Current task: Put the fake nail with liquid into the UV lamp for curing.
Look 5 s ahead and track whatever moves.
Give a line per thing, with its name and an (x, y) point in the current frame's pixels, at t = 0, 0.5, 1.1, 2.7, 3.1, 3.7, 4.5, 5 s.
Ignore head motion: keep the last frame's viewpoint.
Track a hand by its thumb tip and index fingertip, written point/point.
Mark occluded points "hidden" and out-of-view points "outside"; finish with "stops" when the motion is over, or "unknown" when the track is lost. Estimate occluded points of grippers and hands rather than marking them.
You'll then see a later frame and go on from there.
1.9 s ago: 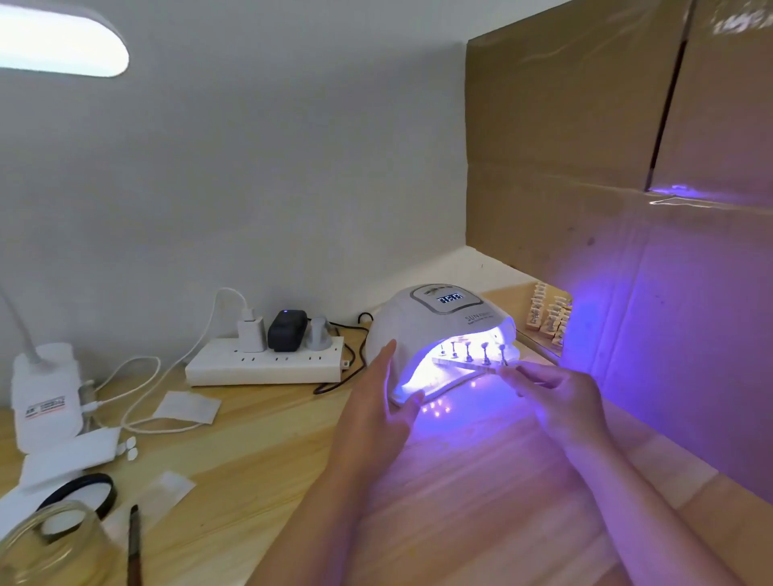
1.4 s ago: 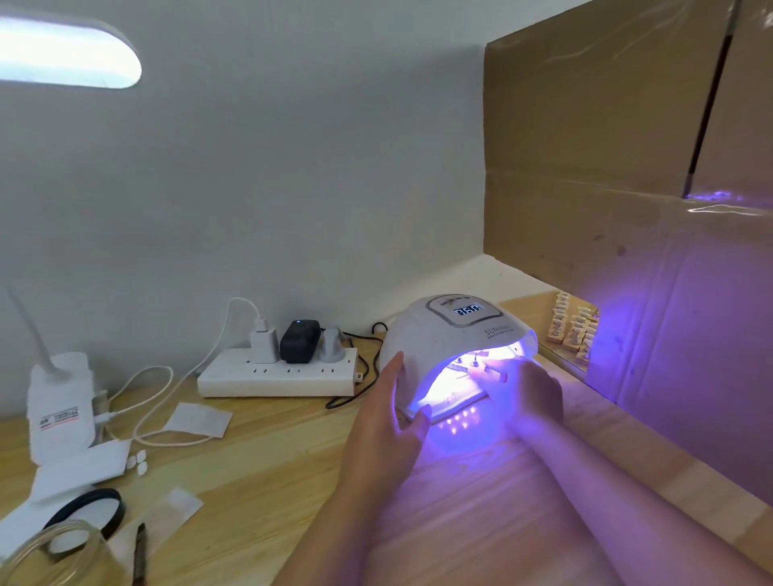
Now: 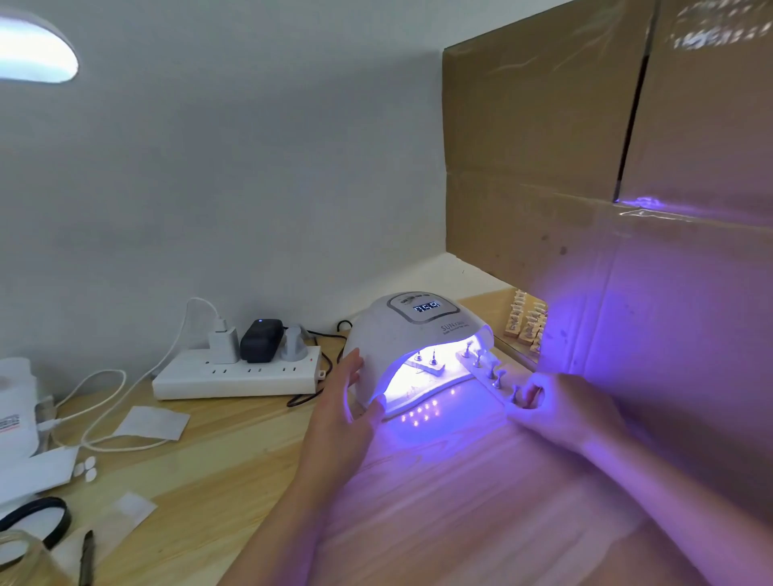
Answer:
wooden nail stand with fake nails: (490, 379) (536, 390) (514, 365) hidden hidden (521, 326) hidden hidden
left hand: (377, 400)/(361, 347) (375, 398)/(360, 345) (376, 397)/(357, 345) (375, 399)/(359, 349) (375, 399)/(358, 349) (370, 399)/(355, 345) (366, 394)/(355, 344) (361, 388)/(358, 345)
right hand: (504, 403)/(527, 403) (540, 422)/(571, 425) (509, 374)/(535, 385) unknown

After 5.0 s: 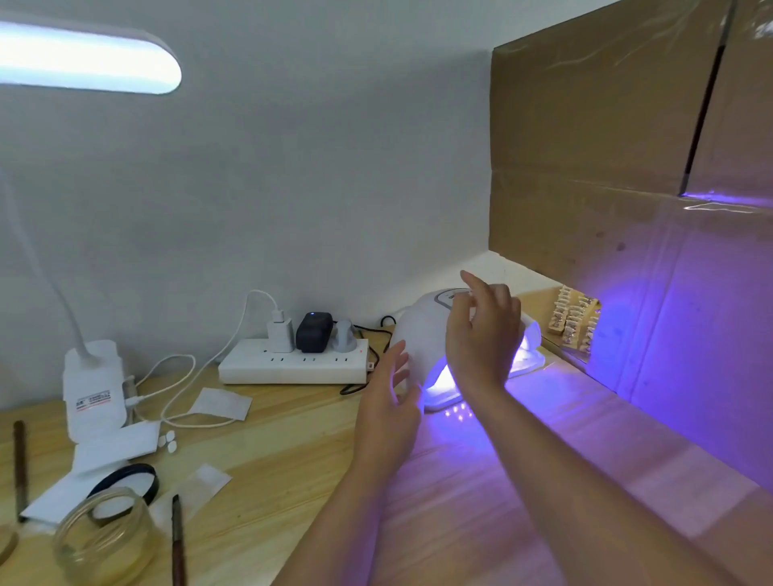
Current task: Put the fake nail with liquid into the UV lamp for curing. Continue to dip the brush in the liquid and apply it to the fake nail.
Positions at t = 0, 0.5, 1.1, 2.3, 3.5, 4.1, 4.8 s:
brown-handled nail brush: (178, 553) (178, 553) (178, 553) (196, 528) (116, 464) (95, 480) (198, 425)
left hand: (413, 380)/(411, 337) (359, 367)/(360, 350) outside outside outside outside outside
right hand: (471, 291)/(465, 269) (404, 386)/(385, 382) (139, 526)/(181, 568) (176, 448)/(168, 477) (51, 440)/(116, 464) (45, 472)/(89, 495) (164, 383)/(187, 432)

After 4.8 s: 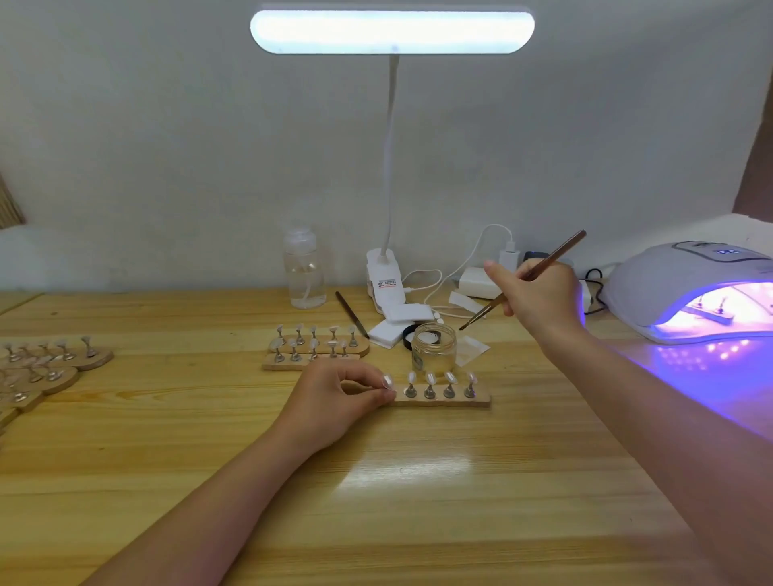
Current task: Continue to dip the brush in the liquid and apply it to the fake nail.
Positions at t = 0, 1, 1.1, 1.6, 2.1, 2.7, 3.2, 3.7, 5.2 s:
brown-handled nail brush: (523, 279) (480, 408) (480, 408) (484, 415) (474, 408) (485, 414) (492, 413) stops
left hand: (395, 394)/(397, 392) (394, 391)/(406, 376) (394, 391)/(406, 378) (393, 390)/(404, 381) (392, 389)/(406, 376) (391, 389)/(404, 378) (393, 387)/(403, 377) (394, 389)/(404, 378) (397, 385)/(396, 380)
right hand: (488, 255)/(501, 289) (439, 361)/(411, 375) (441, 360)/(413, 378) (448, 361)/(418, 397) (436, 364)/(411, 388) (446, 363)/(418, 397) (454, 360)/(424, 398) (452, 359)/(421, 393) (451, 361)/(417, 390)

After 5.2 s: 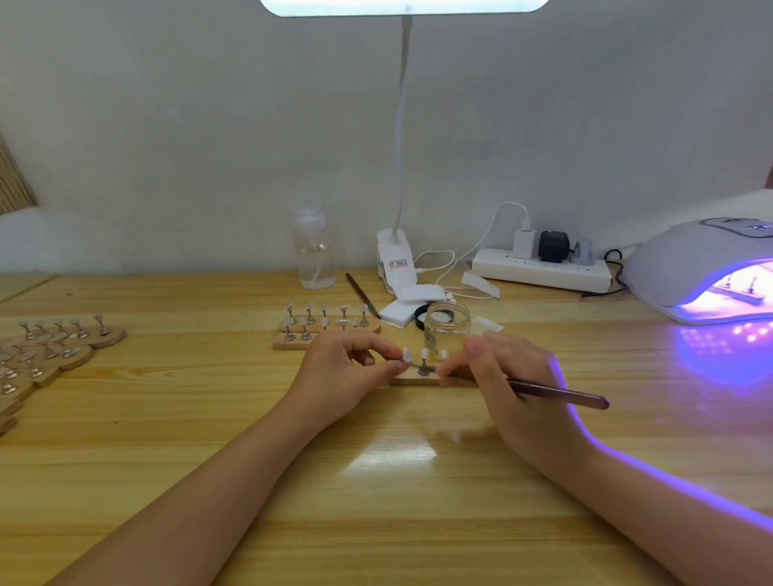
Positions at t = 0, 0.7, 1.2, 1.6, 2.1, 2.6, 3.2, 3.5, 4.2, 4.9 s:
brown-handled nail brush: (511, 385) (503, 389) (502, 387) (499, 372) (500, 373) (501, 374) (504, 385) (510, 381) (502, 379) (496, 377)
right hand: (467, 334)/(432, 366) (458, 339)/(428, 371) (455, 341)/(428, 371) (466, 330)/(429, 355) (466, 330)/(429, 358) (465, 329)/(428, 356) (445, 344)/(431, 372) (466, 330)/(435, 367) (451, 332)/(429, 369) (436, 335)/(426, 362)

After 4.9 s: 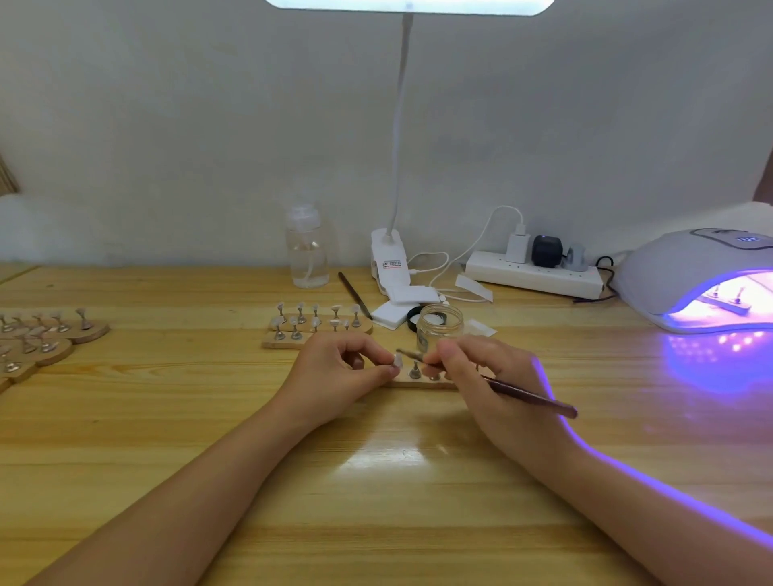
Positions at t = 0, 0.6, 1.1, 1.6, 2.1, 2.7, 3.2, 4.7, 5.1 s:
brown-handled nail brush: (489, 383) (498, 389) (488, 386) (490, 380) (495, 389) (501, 389) (504, 391) (518, 363) (519, 361)
left hand: (401, 368)/(399, 365) (403, 369)/(397, 368) (400, 366)/(397, 363) (394, 357)/(403, 345) (397, 363)/(410, 349) (396, 366)/(409, 352) (398, 364)/(407, 353) (425, 370)/(427, 362) (421, 373)/(427, 373)
right hand: (429, 339)/(418, 366) (447, 342)/(420, 378) (429, 340)/(416, 371) (448, 337)/(418, 355) (447, 342)/(421, 373) (449, 338)/(422, 373) (448, 345)/(427, 378) (459, 321)/(455, 328) (460, 319)/(463, 322)

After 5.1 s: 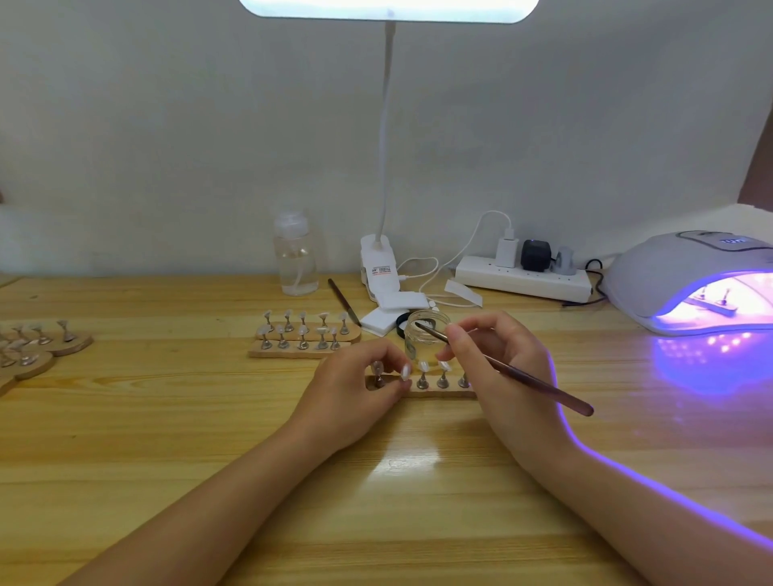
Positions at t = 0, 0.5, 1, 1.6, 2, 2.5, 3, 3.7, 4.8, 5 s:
brown-handled nail brush: (504, 367) (531, 339) (470, 278) (495, 272) (532, 256) (530, 386) (503, 392) (510, 388) (506, 386) (521, 388)
fake nail on metal holder: (405, 373) (390, 351) (396, 341) (392, 338) (393, 335) (398, 344) (402, 350) stops
left hand: (408, 380)/(413, 380) (402, 349)/(404, 349) (401, 355)/(406, 344) (396, 349)/(403, 339) (398, 348)/(404, 339) (399, 354)/(406, 345) stops
right hand: (445, 325)/(447, 328) (478, 297)/(473, 316) (425, 286)/(442, 304) (461, 274)/(464, 294) (490, 244)/(485, 268) (485, 320)/(447, 353) (453, 333)/(424, 365) (464, 326)/(427, 354) (467, 327)/(427, 355) (480, 327)/(435, 365)

